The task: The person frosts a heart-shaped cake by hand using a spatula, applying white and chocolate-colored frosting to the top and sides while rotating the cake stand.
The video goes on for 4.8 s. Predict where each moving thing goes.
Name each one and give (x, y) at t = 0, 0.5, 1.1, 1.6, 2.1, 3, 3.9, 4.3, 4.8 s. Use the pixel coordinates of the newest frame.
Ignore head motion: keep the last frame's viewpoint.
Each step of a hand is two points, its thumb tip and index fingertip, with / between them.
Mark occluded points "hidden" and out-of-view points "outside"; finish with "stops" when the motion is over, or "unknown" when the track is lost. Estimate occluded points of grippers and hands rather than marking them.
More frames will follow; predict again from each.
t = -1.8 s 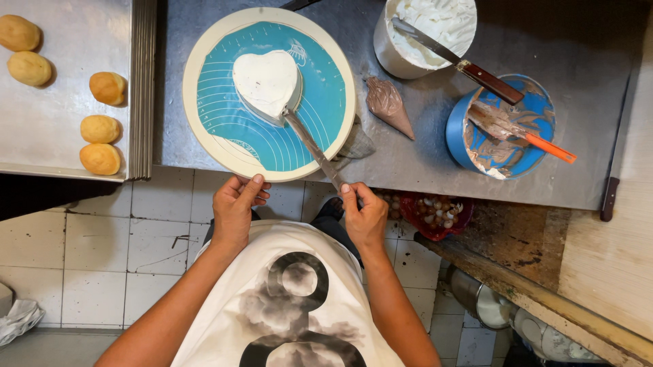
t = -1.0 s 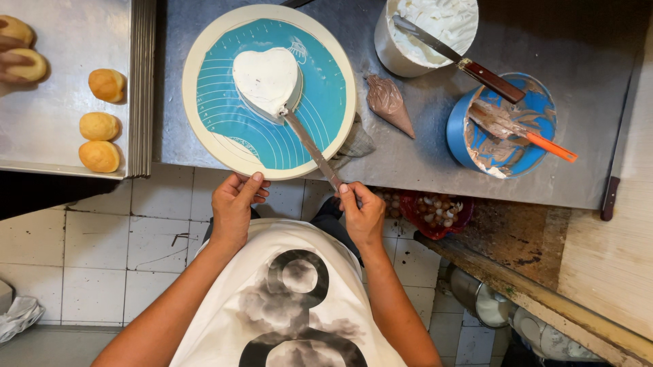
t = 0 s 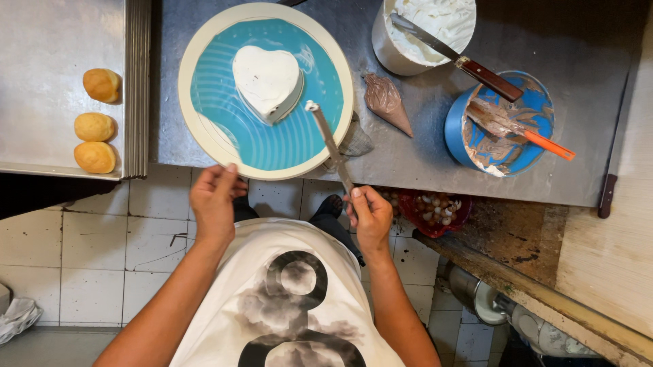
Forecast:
black-handled metal icing spatula: (335, 154) (349, 153) (336, 163) (327, 157) (338, 156) (323, 161) stops
left hand: (230, 166)/(232, 170) (225, 166)/(230, 169) (240, 170)/(243, 176) (243, 167)/(244, 179) (220, 159)/(225, 168) stops
right hand: (355, 189)/(345, 200) (367, 192)/(355, 202) (360, 201)/(350, 211) (353, 193)/(344, 205) (363, 195)/(354, 205) (353, 191)/(345, 201) stops

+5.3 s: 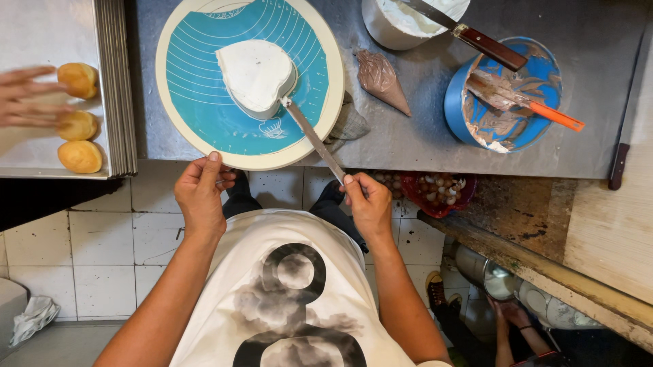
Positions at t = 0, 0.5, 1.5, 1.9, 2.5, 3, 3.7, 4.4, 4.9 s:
black-handled metal icing spatula: (319, 146) (316, 145) (317, 145) (316, 146) (323, 145) (334, 144) (318, 152) (315, 150) (323, 152)
left hand: (214, 153)/(220, 162) (214, 154)/(220, 163) (216, 154)/(222, 163) (216, 155)/(221, 163) (216, 154)/(221, 163) (197, 150)/(206, 158) (210, 155)/(215, 161) stops

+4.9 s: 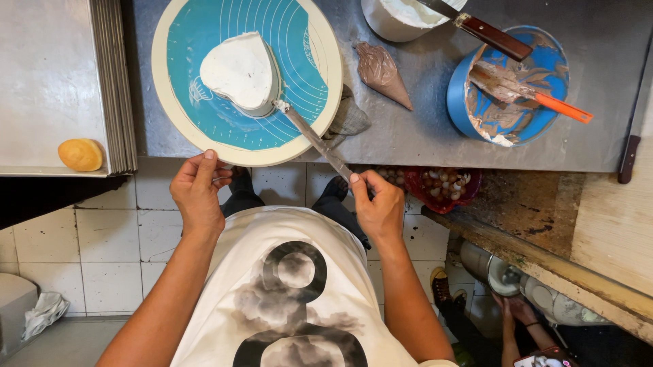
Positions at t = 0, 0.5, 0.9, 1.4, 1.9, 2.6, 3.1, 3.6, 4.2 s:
black-handled metal icing spatula: (322, 147) (321, 145) (319, 144) (318, 145) (313, 147) stops
right hand: (355, 177)/(352, 189) (355, 174)/(354, 187) (353, 173)/(348, 186) (352, 175)/(345, 189) (347, 175)/(342, 189) (342, 176)/(334, 188) stops

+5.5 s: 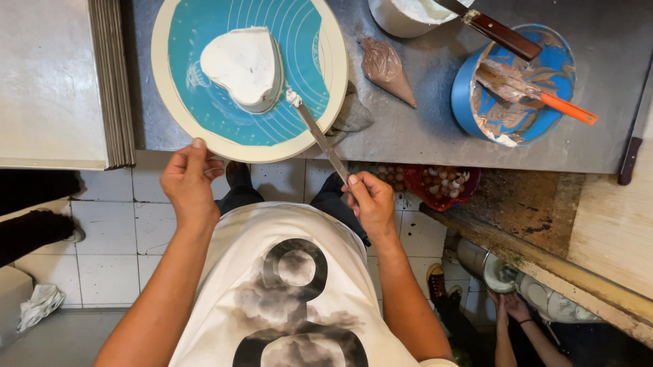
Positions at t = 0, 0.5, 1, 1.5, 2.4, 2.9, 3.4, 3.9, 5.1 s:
cream cake turntable with blue mat: (249, 67) (249, 68) (244, 58) (240, 87) (240, 87) (240, 87) (240, 87) (240, 87) (252, 69)
heart-shaped frosted cake: (244, 67) (240, 67) (226, 61) (225, 75) (225, 75) (225, 75) (225, 75) (225, 75) (252, 67)
black-handled metal icing spatula: (324, 143) (342, 143) (428, 188) (555, 282) (481, 224) (524, 248) (570, 210) (384, 215) (434, 122)
gray cleaning cloth: (353, 114) (353, 114) (353, 114) (353, 114) (369, 121) (365, 123) (381, 126) (371, 174) (333, 138)
left hand: (199, 142)/(206, 150) (197, 139)/(205, 148) (211, 145)/(222, 150) (348, 168)/(363, 156) (350, 130)/(357, 110) (339, 132)/(347, 114) (353, 131)/(359, 113) (368, 156)/(368, 167) (237, 163)/(241, 159)
right hand: (352, 178)/(343, 191) (361, 179)/(352, 189) (402, 223)/(390, 227) (479, 281)/(484, 283) (441, 238)/(443, 234) (463, 260)/(468, 256) (511, 230)/(531, 219) (381, 232)/(371, 229) (372, 77)/(392, 62)

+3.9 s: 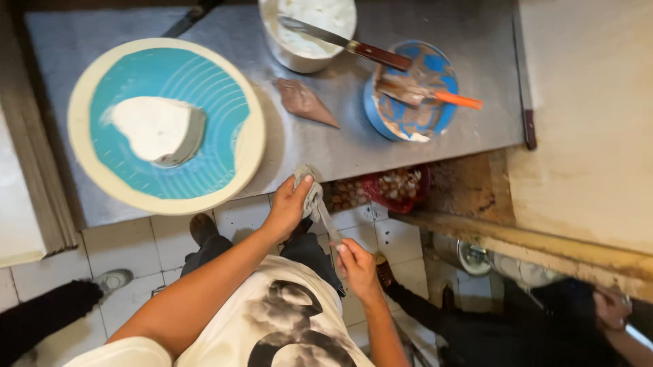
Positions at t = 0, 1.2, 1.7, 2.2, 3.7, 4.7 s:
cream cake turntable with blue mat: (166, 126) (185, 124) (183, 123) (182, 130) stops
heart-shaped frosted cake: (158, 131) (184, 122) (175, 113) (172, 120) (174, 122) (179, 122)
black-handled metal icing spatula: (329, 224) (357, 130) stops
piping bag of chocolate frosting: (304, 103) (302, 96) (310, 127) (257, 143) (252, 139) (258, 122)
gray cleaning cloth: (309, 191) (267, 170) stops
left hand: (309, 177)/(313, 187) (185, 212)/(189, 207) (180, 205)/(187, 209) (192, 216)/(197, 220) (180, 217)/(184, 220) (163, 215)/(166, 219)
right hand: (342, 243)/(333, 243) (296, 108)/(310, 92) (350, 96)/(332, 109) (309, 98)/(291, 135) (297, 92)/(283, 129) (307, 74)/(287, 113)

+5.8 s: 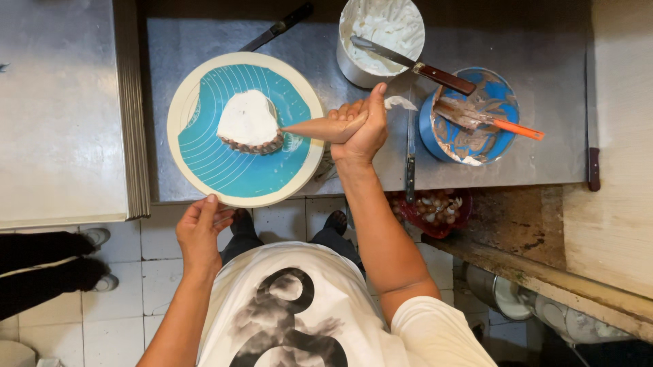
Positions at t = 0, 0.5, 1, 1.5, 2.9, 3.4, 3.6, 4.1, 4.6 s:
heart-shaped frosted cake: (250, 122) (250, 128) (250, 130) (249, 132) (240, 132) (241, 132) (242, 131) (244, 127) (239, 125)
piping bag of chocolate frosting: (329, 128) (325, 130) (330, 133) (327, 132) (316, 121) (318, 117) (321, 117) (387, 147) (370, 117)
left hand: (214, 198)/(217, 202) (218, 199)/(219, 202) (222, 201)/(223, 204) (220, 199)/(220, 202) (214, 197)/(215, 200) (209, 195)/(211, 199) (200, 192)/(205, 197) (218, 204)/(223, 209) (281, 204)/(280, 203)
right hand: (384, 87)/(362, 123) (380, 87)/(357, 122) (384, 92)/(361, 126) (383, 88)/(360, 124) (368, 73)/(347, 111) (373, 68)/(351, 107) (373, 66)/(354, 106) (433, 139)/(408, 148) (398, 175)/(415, 158)

